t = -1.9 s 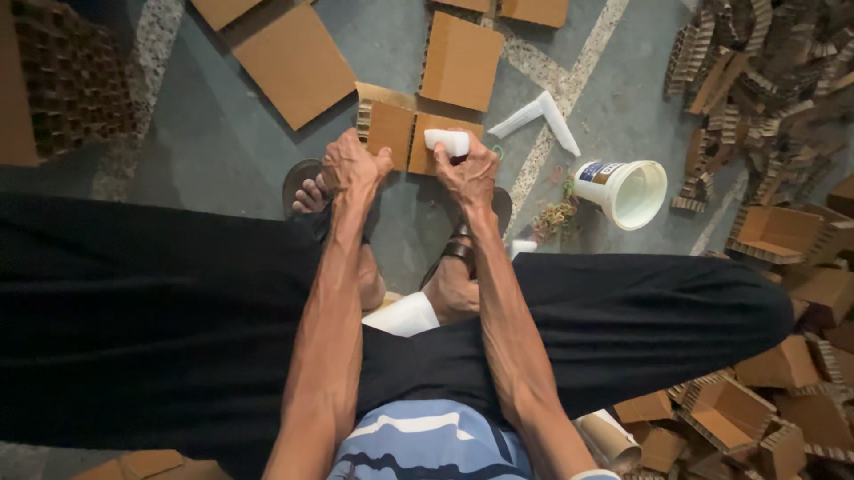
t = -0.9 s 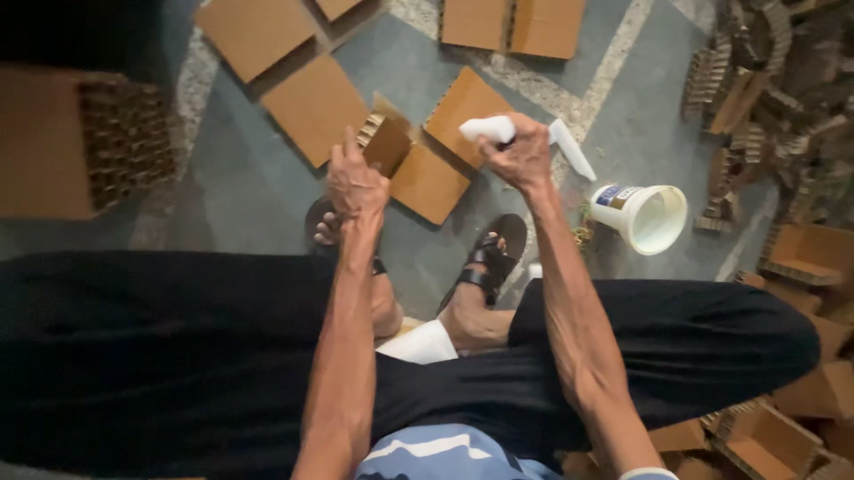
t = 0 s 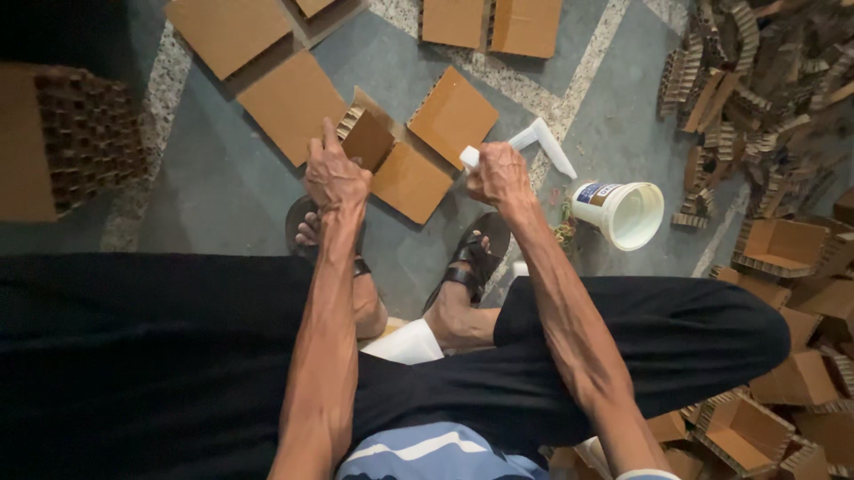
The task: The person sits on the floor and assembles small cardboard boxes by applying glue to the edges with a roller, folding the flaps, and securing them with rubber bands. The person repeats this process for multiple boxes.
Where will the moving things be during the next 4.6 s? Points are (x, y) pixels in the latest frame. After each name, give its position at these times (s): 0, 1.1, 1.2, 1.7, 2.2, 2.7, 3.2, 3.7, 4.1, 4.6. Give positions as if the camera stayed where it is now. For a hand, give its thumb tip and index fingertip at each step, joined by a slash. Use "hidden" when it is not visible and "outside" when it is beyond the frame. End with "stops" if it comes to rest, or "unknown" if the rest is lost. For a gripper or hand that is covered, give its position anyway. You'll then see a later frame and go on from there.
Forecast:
white foam glue applicator: (472, 157) (442, 125) (424, 116) (466, 140) (476, 160) (469, 158) (595, 174) (573, 174) (623, 183) (659, 211)
three-panel honeycomb cardboard blank: (407, 153) (402, 154) (400, 153) (403, 152) (407, 149) (406, 145) (456, 94) outside outside hidden
three-panel honeycomb cardboard blank: (260, 56) (260, 56) (260, 56) (260, 56) (260, 56) (260, 56) (260, 56) (293, 29) (270, 55) (332, 72)
left hand: (357, 166)/(325, 120) (354, 163)/(320, 117) (353, 162)/(319, 116) (351, 161)/(318, 116) (352, 158)/(319, 112) (352, 154)/(321, 108) (427, 83)/(409, 50) outside (253, 68)/(181, 28) (311, 93)/(287, 53)
right hand: (475, 169)/(479, 162) (437, 135)/(440, 121) (422, 126)/(423, 110) (463, 155)/(469, 144) (476, 163)/(480, 153) (470, 168)/(475, 160) (582, 168)/(587, 172) (561, 174)/(578, 175) (614, 180)/(629, 182) (658, 213)/(667, 214)

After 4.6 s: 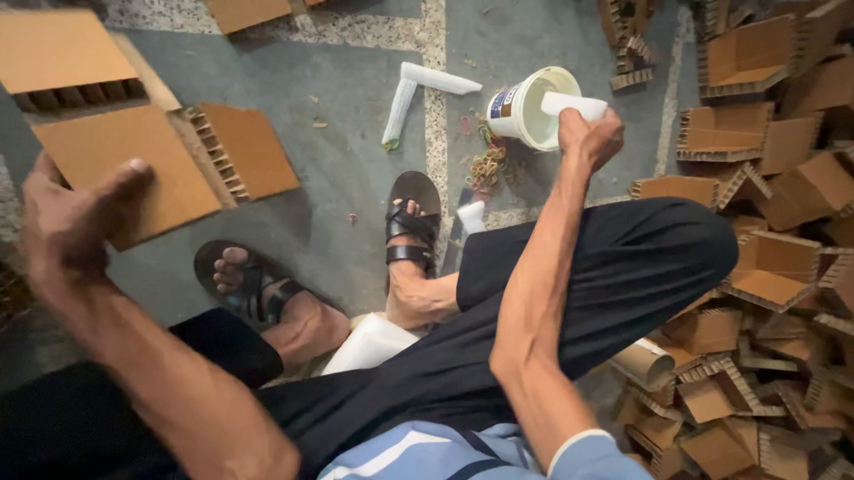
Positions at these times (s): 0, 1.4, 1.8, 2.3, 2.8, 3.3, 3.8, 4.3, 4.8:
white foam glue applicator: (574, 107) (512, 107) (334, 139) (296, 56) (300, 54) (350, 60) (377, 111) (597, 91) (601, 101)
three-panel honeycomb cardboard blank: (147, 140) (227, 108) (230, 110) (219, 103) (230, 104) (262, 99) (197, 96) (238, 137) (229, 147)
left hand: (137, 170)/(99, 141) (211, 136)/(168, 102) (220, 136)/(165, 96) (211, 138)/(188, 110) (212, 138)/(188, 107) (251, 131)/(243, 108) (187, 137)/(167, 108) (210, 154)/(183, 146) (151, 119)/(158, 146)
right hand: (571, 110)/(585, 106) (526, 99)/(521, 107) (332, 145)/(340, 128) (300, 73)/(311, 65) (303, 72)/(307, 59) (346, 78)/(345, 82) (384, 117)/(390, 121) (595, 97)/(609, 98) (594, 99)/(600, 104)

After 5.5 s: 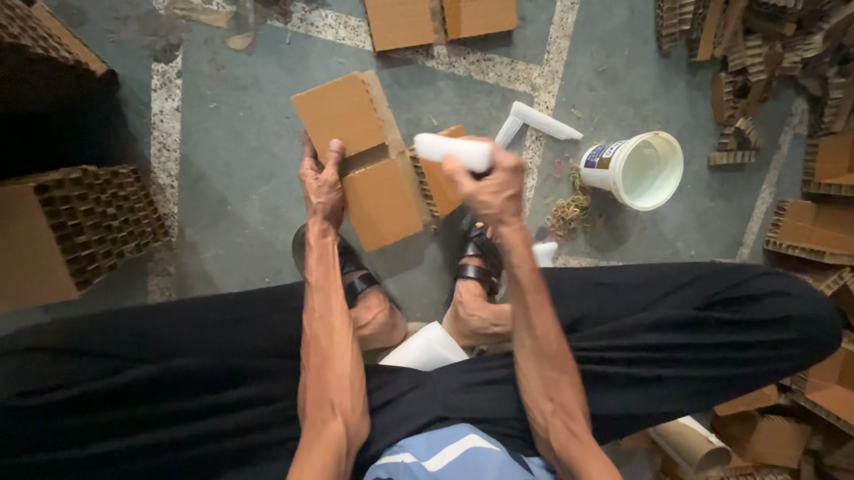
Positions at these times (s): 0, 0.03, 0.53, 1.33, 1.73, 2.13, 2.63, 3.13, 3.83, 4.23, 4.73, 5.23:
white foam glue applicator: (454, 151) (442, 152) (412, 78) (422, 97) (416, 54) (426, 85) (418, 90) (412, 96) (422, 166) (409, 123) (415, 102) (432, 204)
three-panel honeycomb cardboard blank: (378, 167) (375, 167) (378, 169) (383, 163) (387, 168) (382, 167) (380, 168) (376, 169) (369, 163) (366, 161) (368, 164) (354, 157)
left hand: (337, 142)/(327, 119) (338, 141)/(327, 118) (344, 144)/(334, 117) (342, 141)/(341, 122) (347, 146)/(346, 123) (346, 146)/(348, 125) (340, 145)/(343, 127) (335, 144)/(341, 128) (326, 143)/(332, 124) (326, 142)/(332, 124) (323, 140)/(331, 123) (298, 138)/(310, 117)
right hand: (450, 159)/(462, 142) (440, 158)/(452, 142) (410, 82)/(422, 67) (426, 105)/(427, 96) (421, 67)/(426, 58) (430, 103)/(436, 82) (429, 108)/(428, 73) (427, 116)/(419, 82) (437, 179)/(420, 145) (407, 131)/(416, 115) (414, 116)/(426, 101) (433, 209)/(446, 194)

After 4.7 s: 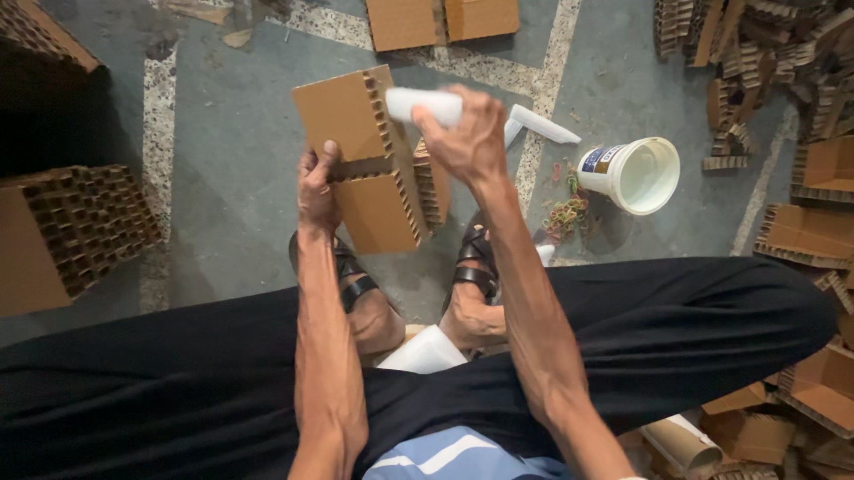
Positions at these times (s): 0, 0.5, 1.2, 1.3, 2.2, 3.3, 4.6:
white foam glue applicator: (424, 105) (437, 208) (453, 157) (446, 142) (450, 137) (693, 175) (601, 132)
three-panel honeycomb cardboard blank: (374, 165) (360, 158) (374, 166) (375, 169) (383, 178) (303, 93) (340, 107)
left hand: (330, 141)/(337, 123) (305, 137)/(317, 116) (328, 135)/(351, 127) (333, 137)/(356, 129) (341, 142)/(363, 135) (267, 161)/(274, 130) (308, 156)/(311, 135)
right hand: (423, 120)/(434, 105) (438, 213)/(451, 198) (450, 170)/(461, 148) (439, 152)/(449, 132) (452, 142)/(454, 121) (695, 177)/(711, 182) (620, 134)/(608, 135)

